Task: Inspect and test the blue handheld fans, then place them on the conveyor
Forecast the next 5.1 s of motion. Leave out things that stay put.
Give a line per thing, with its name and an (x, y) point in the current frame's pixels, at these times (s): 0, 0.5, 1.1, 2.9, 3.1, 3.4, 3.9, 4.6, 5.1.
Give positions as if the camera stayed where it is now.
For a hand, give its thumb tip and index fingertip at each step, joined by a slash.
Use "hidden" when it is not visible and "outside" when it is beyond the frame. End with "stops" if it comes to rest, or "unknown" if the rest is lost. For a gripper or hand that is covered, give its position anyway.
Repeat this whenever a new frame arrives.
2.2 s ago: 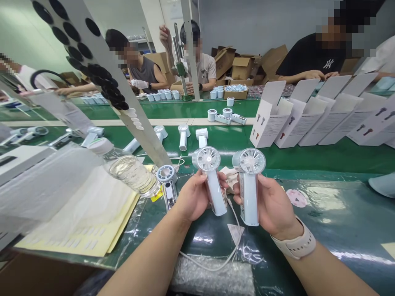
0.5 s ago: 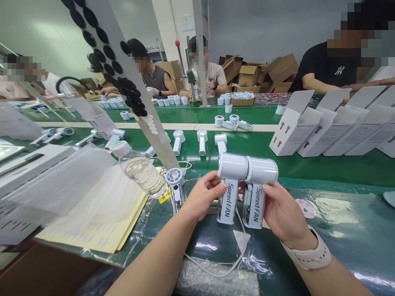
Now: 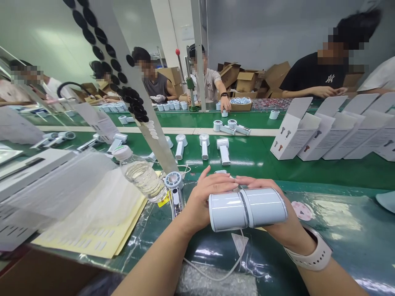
light blue handheld fan: (227, 210) (189, 181) (211, 191) (367, 201) stops
light blue handheld fan: (265, 206) (251, 195) (238, 186) outside stops
light blue handheld fan: (204, 146) (204, 146) (204, 146) (222, 143) (221, 148) (211, 182) (204, 178) (194, 178) (193, 181)
light blue handheld fan: (223, 150) (223, 150) (223, 150) (238, 142) (238, 148) (235, 169) (217, 173) (212, 170) (211, 171)
white charging cable: (230, 274) (230, 274) (230, 274) (230, 274) (230, 274) (230, 274) (230, 270) (221, 276) (223, 279)
left hand: (233, 197)/(240, 188) (212, 186)/(208, 178) (228, 201)/(223, 171) (199, 190)/(220, 187) (220, 178)/(219, 178) (217, 171)/(221, 175) (194, 166)/(212, 173) (175, 173)/(204, 179) (173, 174)/(202, 180)

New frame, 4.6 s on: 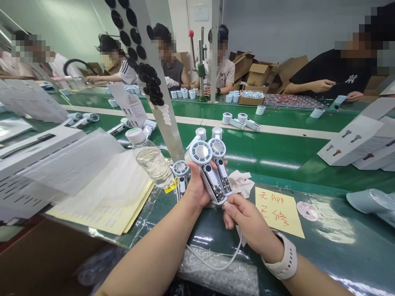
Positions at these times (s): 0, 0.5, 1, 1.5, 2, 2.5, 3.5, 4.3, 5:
light blue handheld fan: (207, 169) (206, 171) (203, 170) (207, 166) (227, 169) (228, 168) (224, 167) (230, 170) (236, 174)
light blue handheld fan: (220, 163) (218, 164) (219, 162) (221, 162) (259, 172) (256, 175) (256, 178) (259, 175) (262, 179)
white charging cable: (228, 264) (231, 267) (230, 263) (234, 259) (234, 248) stops
left hand: (189, 162)/(215, 171) (186, 162)/(213, 171) (186, 163)/(214, 173) (201, 160)/(216, 160) (226, 163)/(233, 173) (238, 184)/(234, 168) (233, 177)/(228, 168) (237, 179)/(233, 173) (231, 172)/(226, 171)
right hand: (222, 202)/(226, 215) (224, 202)/(225, 216) (230, 195)/(232, 214) (238, 190)/(235, 202) (254, 183)/(249, 172) (250, 187)/(246, 174) (251, 180)/(247, 178) (254, 179)/(249, 178) (268, 169)/(248, 175)

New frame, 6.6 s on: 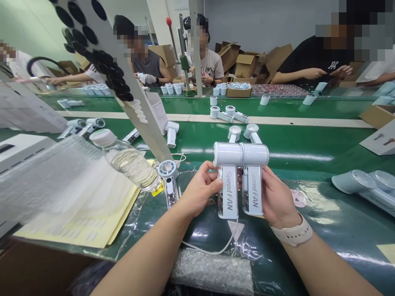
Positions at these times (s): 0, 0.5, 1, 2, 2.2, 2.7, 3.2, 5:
light blue handheld fan: (228, 176) (225, 195) (179, 169) (209, 182) (212, 180) (328, 181) (327, 189) (327, 189)
light blue handheld fan: (254, 175) (266, 189) hidden (271, 157) (238, 185) (363, 180) (354, 189) (354, 189)
light blue handheld fan: (234, 134) (234, 134) (234, 134) (234, 134) (234, 134) (234, 134) (234, 134) (191, 183)
light blue handheld fan: (253, 134) (253, 134) (253, 134) (253, 134) (253, 134) (253, 134) (253, 134) (217, 173)
left hand: (226, 180)/(220, 172) (234, 200)/(237, 181) (209, 177)/(202, 170) (208, 192)/(220, 157) (218, 207)/(205, 151) (231, 179)/(221, 158) (230, 183)/(228, 173) (185, 173)/(212, 170)
right hand: (254, 165)/(249, 161) (242, 199)/(247, 169) (294, 182)/(284, 186) (243, 176)/(256, 149) (201, 223)/(229, 157) (321, 191)/(319, 171) (289, 152)/(289, 149) unknown

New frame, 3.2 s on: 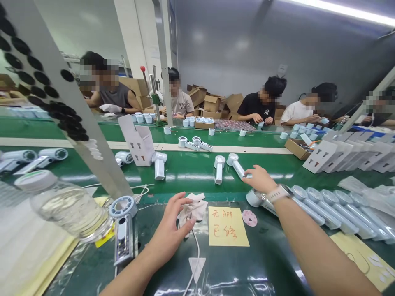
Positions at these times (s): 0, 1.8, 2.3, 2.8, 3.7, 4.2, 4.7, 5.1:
light blue handheld fan: (219, 168) (158, 217) (176, 209) (155, 210) (179, 227) (181, 231) (141, 228) (146, 212)
light blue handheld fan: (236, 165) (172, 211) (182, 212) (166, 208) (193, 231) (194, 236) (166, 226) (165, 207)
white charging cable: (190, 281) (190, 281) (190, 281) (190, 281) (190, 281) (190, 281) (190, 281) outside
white wiping cloth: (194, 209) (194, 209) (194, 209) (194, 209) (204, 212) (202, 215) (166, 256) (139, 288)
left hand: (192, 217)/(192, 206) (141, 214)/(173, 206) (161, 201)/(180, 199) (139, 201)/(168, 207) (168, 213)/(187, 237) (171, 216)/(190, 240) (124, 213)/(159, 235) (128, 205)/(161, 211)

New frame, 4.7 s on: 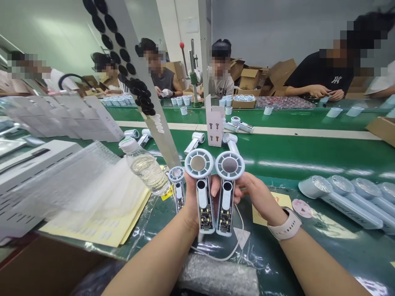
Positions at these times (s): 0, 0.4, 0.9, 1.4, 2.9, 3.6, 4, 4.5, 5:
light blue handheld fan: (202, 187) (203, 175) (195, 171) (194, 172) (199, 169) (188, 165) (224, 169) (221, 173) (223, 172)
light blue handheld fan: (227, 189) (222, 172) (211, 167) (212, 168) (214, 171) (203, 163) (250, 172) (253, 179) (250, 177)
light blue handheld fan: (231, 141) (231, 141) (231, 141) (231, 141) (252, 144) (206, 174) stops
white charging cable: (230, 256) (232, 254) (226, 267) (230, 272) (225, 259) (226, 258) (229, 254) stops
white wiping cloth: (223, 212) (197, 232) stops
left hand: (187, 172)/(212, 197) (188, 166)/(212, 178) (181, 164)/(205, 173) (178, 165)/(204, 175) (192, 162)/(207, 164) (185, 161)/(198, 161) (220, 171)/(229, 175) (233, 186)/(228, 175) (233, 186)/(226, 174)
right hand: (237, 178)/(235, 189) (232, 197)/(229, 199) (213, 210)/(219, 213) (215, 207)/(215, 217) (257, 163)/(251, 159) (227, 194)/(225, 184) (241, 200)/(240, 177) (248, 193)/(243, 187) (245, 189)/(243, 180)

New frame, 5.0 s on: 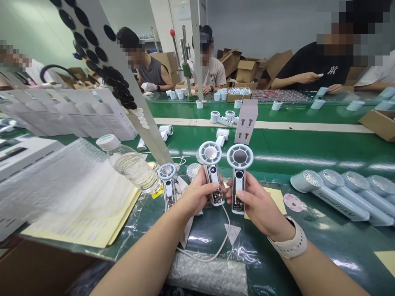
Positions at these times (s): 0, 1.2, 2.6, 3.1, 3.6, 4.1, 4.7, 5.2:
light blue handheld fan: (212, 170) (214, 172) (215, 174) (219, 178) (214, 180) (221, 180) (225, 178) (169, 195)
light blue handheld fan: (239, 175) (241, 178) (248, 172) (247, 178) (250, 183) (255, 181) (254, 179) (324, 233)
left hand: (222, 185)/(217, 172) (223, 183)/(219, 174) (212, 172)/(210, 171) (223, 188)/(222, 170) (212, 177)/(218, 174) (220, 181)/(220, 169) (227, 192)/(220, 176) (201, 199)/(206, 184)
right hand: (234, 188)/(233, 177) (236, 182)/(235, 181) (252, 174)/(245, 176) (254, 174)/(241, 174) (255, 180)/(246, 181) (264, 172)/(252, 171) (251, 181)/(246, 169) (283, 204)/(284, 190)

